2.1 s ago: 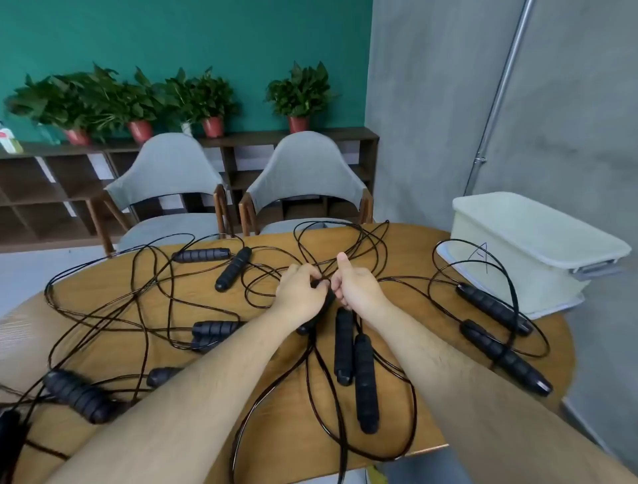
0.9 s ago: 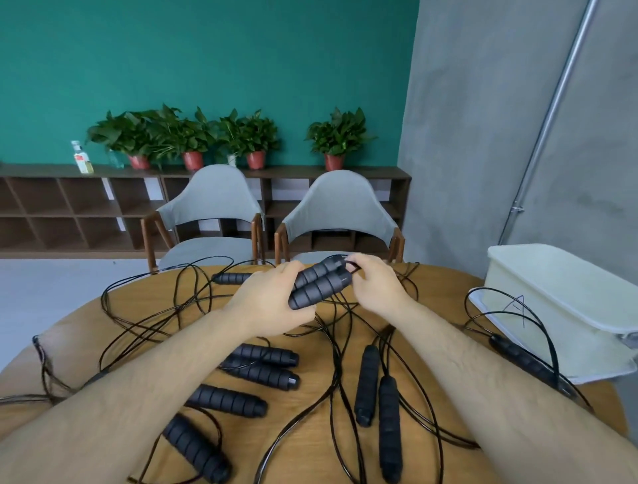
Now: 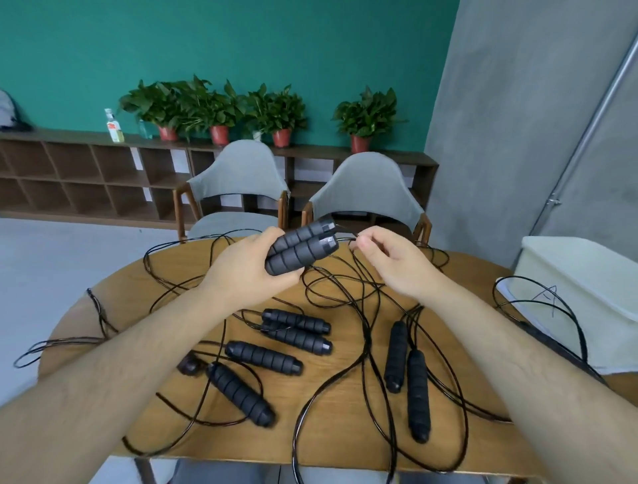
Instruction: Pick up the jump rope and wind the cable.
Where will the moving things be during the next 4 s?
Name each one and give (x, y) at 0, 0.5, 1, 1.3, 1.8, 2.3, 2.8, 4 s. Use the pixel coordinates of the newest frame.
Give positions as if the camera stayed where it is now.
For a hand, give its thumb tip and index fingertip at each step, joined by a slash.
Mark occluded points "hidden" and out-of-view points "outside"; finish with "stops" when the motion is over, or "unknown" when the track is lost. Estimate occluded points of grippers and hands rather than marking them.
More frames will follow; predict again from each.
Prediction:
black jump rope with foam handles: (301, 250) (300, 201) (333, 203) (347, 249) (365, 201) (330, 239) (303, 205) (332, 208)
left hand: (301, 268)/(287, 250) (312, 235)/(304, 217) (306, 209)/(311, 185) (329, 250)/(342, 223) (355, 230)/(358, 194) (308, 253)/(322, 233) (291, 219)/(273, 206) (327, 240)/(314, 212)
right hand: (360, 236)/(351, 246) (391, 207)/(382, 227) (339, 230)/(347, 242) (359, 221)/(362, 231) (385, 207)/(370, 211) (403, 220)/(394, 218) (412, 195)/(404, 152) (386, 196)/(378, 179)

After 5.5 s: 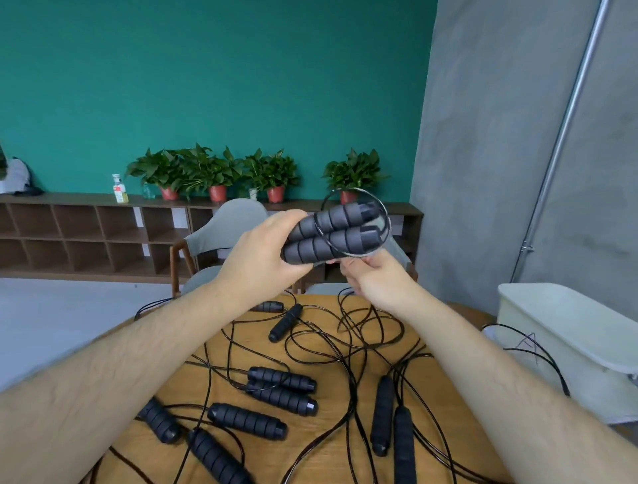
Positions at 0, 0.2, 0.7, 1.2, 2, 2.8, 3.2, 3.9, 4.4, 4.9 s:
black jump rope with foam handles: (331, 234) (309, 218) (325, 294) (355, 245) (348, 318) (317, 262) (342, 325) (321, 266) (336, 326) (327, 274)
left hand: (315, 254)/(313, 228) (286, 238)/(285, 219) (301, 293)/(307, 271) (333, 275)/(318, 241) (318, 314)/(320, 289) (280, 265)/(288, 239) (312, 322)/(317, 293) (295, 274)/(287, 257) (310, 329)/(317, 303) (309, 302)/(307, 276)
right hand: (339, 253)/(335, 267) (334, 269)/(325, 289) (320, 263)/(334, 264) (343, 268)/(338, 287) (330, 266)/(342, 275) (295, 322)/(306, 341) (333, 271)/(354, 277) (327, 300)/(324, 329) (339, 279)/(348, 284) (328, 299)/(325, 326)

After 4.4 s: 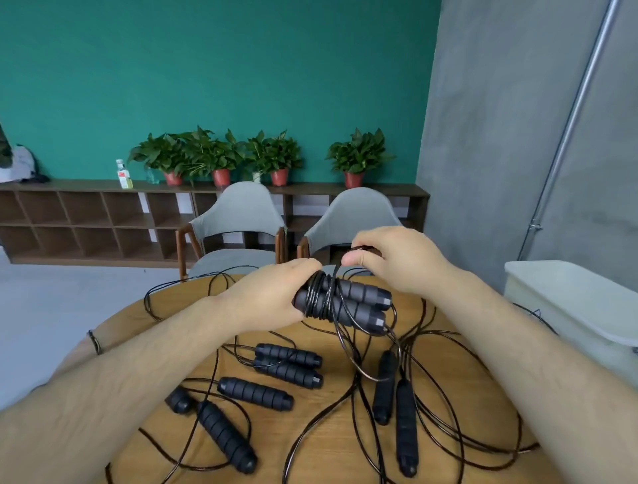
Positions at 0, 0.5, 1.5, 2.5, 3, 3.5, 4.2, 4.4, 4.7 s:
black jump rope with foam handles: (340, 301) (331, 250) (328, 308) (310, 286) (327, 296) (316, 252) (311, 261) (316, 263) (320, 258)
left hand: (314, 305)/(321, 279) (312, 278)/(310, 252) (307, 315)/(314, 293) (277, 290)/(285, 267) (308, 307)/(314, 285) (297, 277)/(292, 259) (313, 297)/(305, 290) (322, 300)/(323, 299) (334, 297)/(323, 294)
right hand: (342, 254)/(351, 260) (332, 275)/(329, 302) (337, 266)/(346, 272) (328, 277)/(338, 276) (353, 275)/(355, 283) (330, 274)/(325, 273) (310, 265)/(326, 229) (309, 257)/(323, 223) (343, 225)/(343, 216)

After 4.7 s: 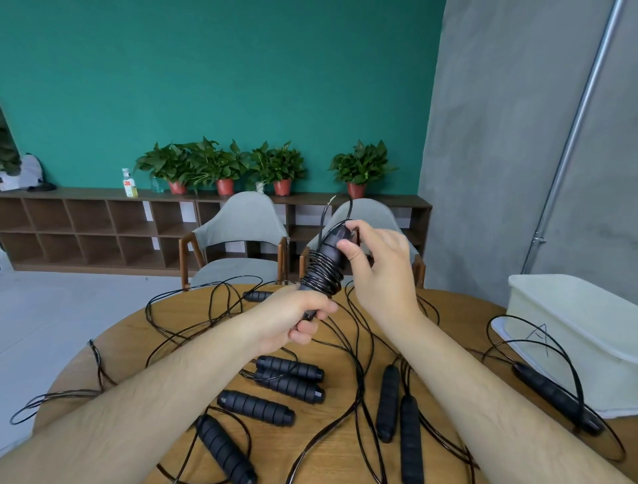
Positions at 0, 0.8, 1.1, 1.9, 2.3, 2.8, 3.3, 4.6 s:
black jump rope with foam handles: (324, 270) (313, 258) (317, 261) (312, 264) (317, 269) (316, 259) (310, 258) (321, 295)
left hand: (337, 310)/(326, 306) (321, 290)/(322, 298) (325, 293)/(326, 301) (319, 295)/(319, 303) (319, 306)/(320, 310) (322, 295)/(327, 300) (314, 292)/(322, 300) (321, 333)/(326, 340)
right hand: (347, 238)/(347, 229) (350, 239)/(334, 238) (352, 225)/(331, 225) (341, 247)/(332, 241) (340, 245)/(333, 244) (337, 243)/(332, 239) (344, 241)/(332, 232) (353, 289)/(339, 271)

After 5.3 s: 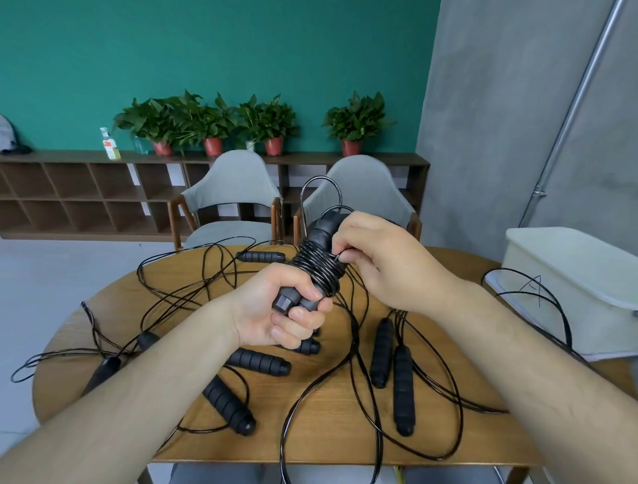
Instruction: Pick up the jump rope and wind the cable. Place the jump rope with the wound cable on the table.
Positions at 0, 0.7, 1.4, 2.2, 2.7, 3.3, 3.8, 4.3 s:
black jump rope with foam handles: (317, 265) (312, 282) (314, 271) (321, 271) (361, 266) (427, 249) (458, 254) (457, 260)
left hand: (321, 302)/(325, 308) (322, 320)/(318, 324) (326, 310)/(326, 316) (332, 306)/(331, 315) (350, 280)/(341, 284) (417, 289)/(404, 268) (452, 278)/(444, 265) (445, 273)/(439, 260)
right hand: (351, 252)/(339, 258) (336, 274)/(338, 278) (335, 260)/(330, 252) (362, 250)/(363, 238) (366, 272)/(366, 254) (404, 267)/(444, 249) (442, 267)/(471, 267) (450, 265)/(468, 264)

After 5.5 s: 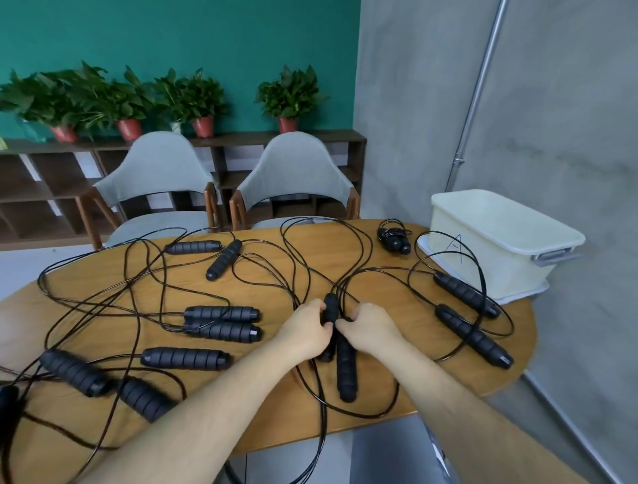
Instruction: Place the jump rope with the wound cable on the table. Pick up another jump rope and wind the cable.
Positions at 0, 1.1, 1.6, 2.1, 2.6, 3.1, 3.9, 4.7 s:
black jump rope with foam handles: (338, 341) (286, 267) (264, 194) (216, 104) (223, 162) (264, 144) (142, 62) (161, 128)
left hand: (332, 320)/(325, 300) (304, 258)/(302, 254) (286, 199)/(286, 177) (240, 119)/(240, 78) (247, 148)/(256, 146) (289, 136)/(293, 128) (176, 89)/(155, 78) (182, 149)/(174, 145)
right hand: (338, 319)/(351, 325) (345, 297)/(358, 283) (351, 257)/(365, 230) (309, 152)/(304, 174) (307, 153)/(313, 189) (292, 172)/(299, 196) (345, 168)/(346, 188) (302, 180)/(315, 188)

